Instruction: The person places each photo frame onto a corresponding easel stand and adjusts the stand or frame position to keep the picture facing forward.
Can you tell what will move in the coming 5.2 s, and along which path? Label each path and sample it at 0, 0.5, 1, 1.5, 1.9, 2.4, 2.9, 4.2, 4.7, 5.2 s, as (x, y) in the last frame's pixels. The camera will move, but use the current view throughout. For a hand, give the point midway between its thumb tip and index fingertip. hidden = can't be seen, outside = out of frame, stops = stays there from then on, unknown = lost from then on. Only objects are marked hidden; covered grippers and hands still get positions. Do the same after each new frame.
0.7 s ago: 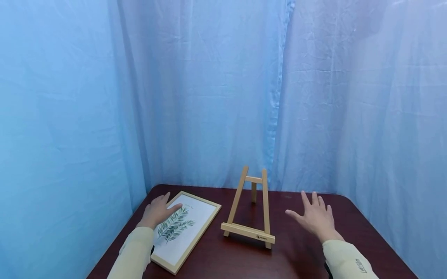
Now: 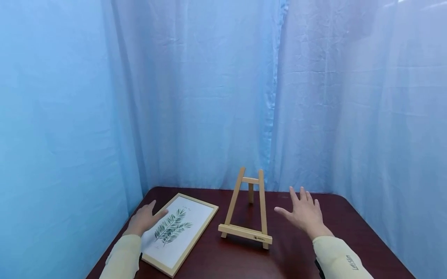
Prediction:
left hand: (165, 204) (157, 209) (153, 214) (150, 219) (149, 220) (149, 222) (149, 223) (149, 229) (147, 233) unknown
right hand: (285, 196) (273, 190) (258, 188) (239, 191) (225, 200) (208, 213) (204, 225) (195, 246) (198, 250) (199, 246)

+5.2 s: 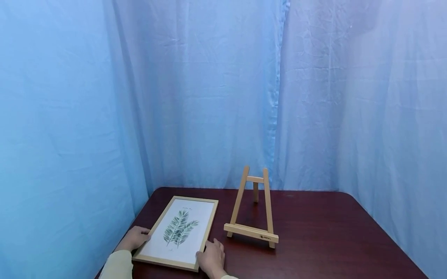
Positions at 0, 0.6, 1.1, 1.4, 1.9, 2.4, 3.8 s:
wooden photo frame with green leaf print: (180, 229) (184, 223) (184, 216) (184, 209) (186, 198) (187, 193) (200, 177)
right hand: (205, 246) (210, 236) (212, 228) (213, 222) (217, 214) (220, 210) (235, 195)

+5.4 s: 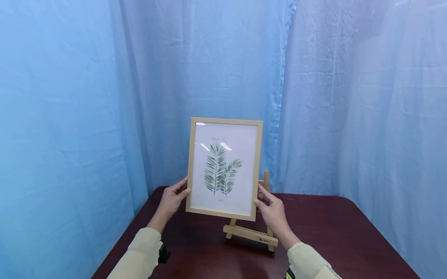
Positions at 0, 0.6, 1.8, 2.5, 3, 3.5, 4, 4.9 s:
wooden photo frame with green leaf print: (224, 169) (233, 171) (249, 176) (252, 180) (253, 182) (253, 185) stops
left hand: (194, 182) (203, 183) (219, 187) (222, 190) (223, 189) (224, 192) stops
right hand: (260, 191) (269, 193) (284, 198) (287, 202) (287, 204) (287, 206) (287, 209) (287, 210)

